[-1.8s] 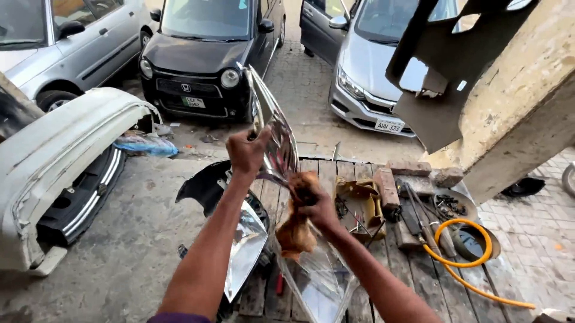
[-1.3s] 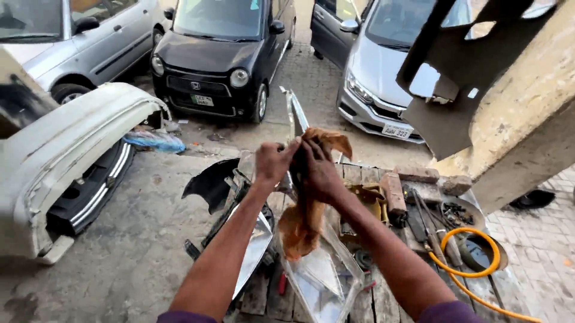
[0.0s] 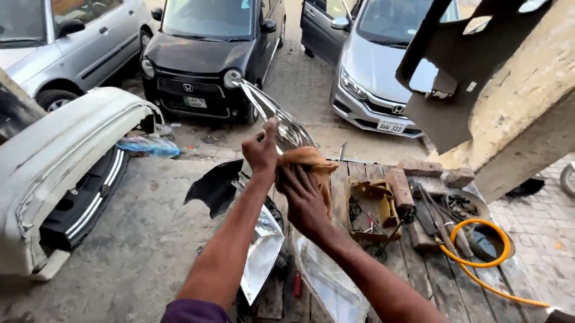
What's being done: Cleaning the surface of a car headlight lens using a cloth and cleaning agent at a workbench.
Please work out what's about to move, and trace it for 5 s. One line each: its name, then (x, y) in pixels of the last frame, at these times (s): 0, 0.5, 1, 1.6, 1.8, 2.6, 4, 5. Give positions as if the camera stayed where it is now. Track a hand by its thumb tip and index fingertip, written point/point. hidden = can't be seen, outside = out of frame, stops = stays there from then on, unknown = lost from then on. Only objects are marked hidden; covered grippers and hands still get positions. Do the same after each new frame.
chrome headlight reflector: (286, 133) (297, 120) (315, 128) (299, 158) (306, 148) (302, 172) (329, 201) (312, 202)
orange cloth: (310, 170) (297, 210) (315, 193) (324, 215) (338, 197) (395, 195) (389, 205) (389, 205)
clear ribbed inner lens: (331, 274) (331, 274) (331, 274) (331, 274) (331, 274) (331, 274) (343, 202) (323, 204)
left hand: (275, 125)/(276, 145) (294, 124)/(288, 150) (313, 135)/(299, 160) (290, 139)/(282, 165) (301, 137)/(290, 165) (285, 156)/(281, 181) (325, 189)/(320, 196) (313, 184)/(308, 195)
right hand: (285, 192)/(275, 186) (298, 155)/(302, 137) (316, 157)/(320, 144) (328, 198)/(323, 188) (318, 191)/(313, 181) (409, 189)/(405, 182) (335, 155)/(340, 169) (317, 178)/(329, 171)

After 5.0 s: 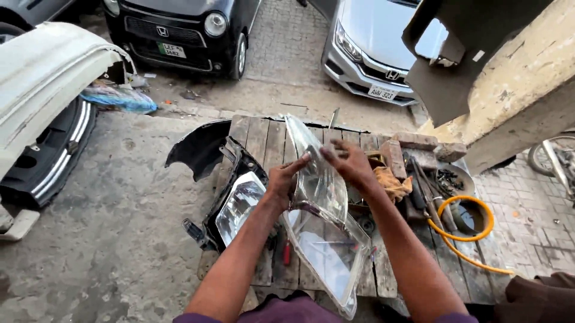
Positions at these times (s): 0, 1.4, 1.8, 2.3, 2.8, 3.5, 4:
chrome headlight reflector: (311, 175) (320, 163) (316, 164) (319, 164) (323, 158) (319, 154) (299, 154)
clear ribbed inner lens: (322, 178) (335, 174) (333, 171) (330, 171) (341, 169) (373, 151) (422, 148)
left hand: (314, 156)/(307, 167) (317, 143)/(312, 170) (309, 137)/(304, 170) (318, 143)/(311, 169) (331, 147)/(324, 156) (318, 134)/(313, 151) (288, 140)/(283, 156)
right hand: (317, 148)/(329, 141) (308, 166)/(334, 143) (307, 182)/(330, 143) (312, 187)/(331, 145) (313, 178)/(336, 149) (350, 152)/(347, 141) (412, 123)/(346, 107)

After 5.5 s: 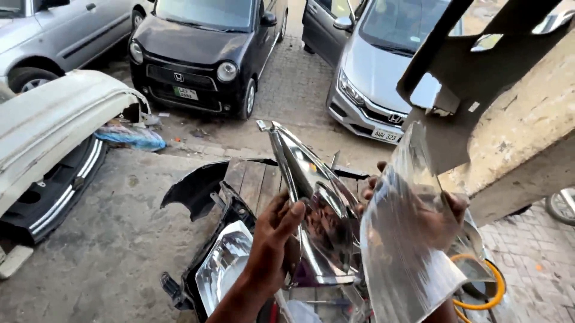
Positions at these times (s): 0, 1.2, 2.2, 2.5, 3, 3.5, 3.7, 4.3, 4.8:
chrome headlight reflector: (319, 211) (314, 298) (326, 299) stops
orange cloth: (389, 240) (389, 240) (395, 227) (359, 219) (367, 209) (360, 191) (351, 209) (364, 173) (361, 161)
clear ribbed inner lens: (413, 229) (340, 237) (320, 221) (337, 219) (361, 204) (352, 191) (348, 180) (361, 197) (364, 207)
left hand: (301, 207)/(288, 188) (312, 199)/(337, 201) (315, 193)/(324, 192) (344, 188)/(344, 189) (364, 158)/(366, 165) (362, 150)/(357, 146) (345, 143)/(341, 136) (354, 156)/(344, 146) (367, 161)/(357, 149)
right hand: (457, 202)/(384, 176) (355, 209)/(360, 198) (407, 218)/(406, 213) (367, 198)/(366, 186) (370, 209)/(364, 202) (363, 187)/(359, 170) (358, 215)/(351, 202) (371, 170)/(368, 150) (354, 166)/(360, 146)

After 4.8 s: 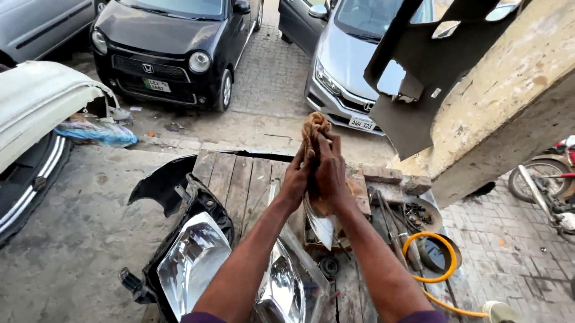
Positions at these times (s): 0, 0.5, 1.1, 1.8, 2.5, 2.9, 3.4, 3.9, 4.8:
orange cloth: (315, 148) (327, 160) (318, 156) (308, 169) (317, 193) (351, 212) (329, 198) (331, 202) (339, 223)
clear ribbed inner lens: (316, 193) (313, 190) (320, 193) (309, 178) (316, 170) (307, 180) (322, 185) (325, 184) (314, 183)
left hand: (316, 148)/(310, 136) (304, 145)/(294, 136) (317, 143)/(306, 132) (307, 135)/(296, 124) (306, 133)/(300, 122) (303, 140)/(290, 128) (320, 147)/(310, 135) (331, 145)/(317, 131) (279, 144)/(290, 140)
right hand: (310, 153)/(315, 134) (327, 157)/(336, 144) (310, 170)/(314, 149) (310, 176)/(304, 149) (318, 192)/(307, 179) (341, 187)/(338, 179) (324, 187)/(322, 178) (322, 192)/(313, 168) (343, 186)/(328, 194)

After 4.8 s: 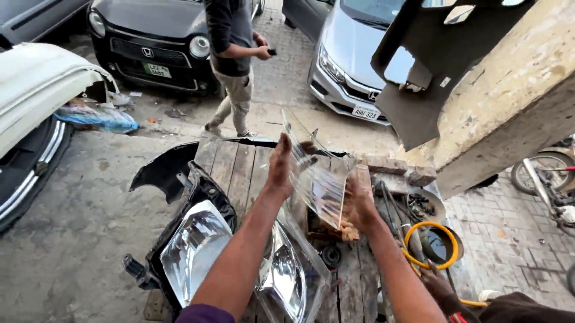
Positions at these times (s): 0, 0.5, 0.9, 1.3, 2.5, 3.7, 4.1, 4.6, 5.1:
chrome headlight reflector: (283, 267) (283, 267) (282, 273) (280, 236) (218, 195) (171, 233) (193, 232) (205, 230) (210, 242)
clear ribbed inner lens: (317, 175) (320, 180) (326, 197) (304, 216) (268, 190) (243, 219) (249, 221) stops
left hand: (282, 134)/(293, 130) (318, 158)/(314, 139) (281, 240)/(272, 245) (278, 250)/(273, 245) (251, 186)/(248, 161) (214, 196)/(240, 174) (248, 186)/(244, 177) (253, 168)/(237, 170) (254, 164)/(238, 167)
right hand: (347, 178)/(331, 186) (349, 176)/(300, 175) (344, 194)/(315, 190) (292, 216)/(310, 209) (244, 204)/(288, 170) (234, 205)/(270, 175) (231, 209)/(259, 189) (231, 199)/(258, 183) (249, 171)/(259, 187)

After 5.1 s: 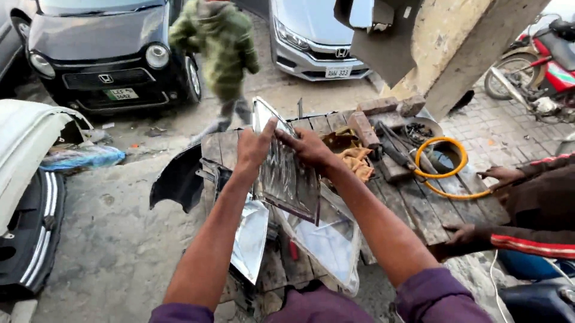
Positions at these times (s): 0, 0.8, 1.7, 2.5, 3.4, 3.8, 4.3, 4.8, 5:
chrome headlight reflector: (286, 170) (295, 163) (324, 166) (331, 156) (334, 157) (336, 152) (327, 156) (331, 147) (324, 143)
clear ribbed inner lens: (289, 172) (299, 164) (328, 169) (335, 159) (338, 160) (340, 156) (332, 157) (334, 148) (329, 141)
left hand: (280, 119)/(261, 132) (289, 113)/(263, 128) (314, 108)/(308, 129) (318, 108)/(306, 117) (319, 108)/(321, 115) (317, 97)/(328, 104) (293, 108)/(303, 118) (336, 126)/(310, 118) (314, 119)/(291, 125)
right hand: (274, 130)/(285, 144) (290, 184)/(303, 129) (320, 161)/(337, 126) (317, 175)/(331, 119) (320, 165)/(336, 117) (325, 173)/(346, 119) (343, 190)/(342, 133) (345, 164)/(349, 138) (349, 150)/(355, 129)

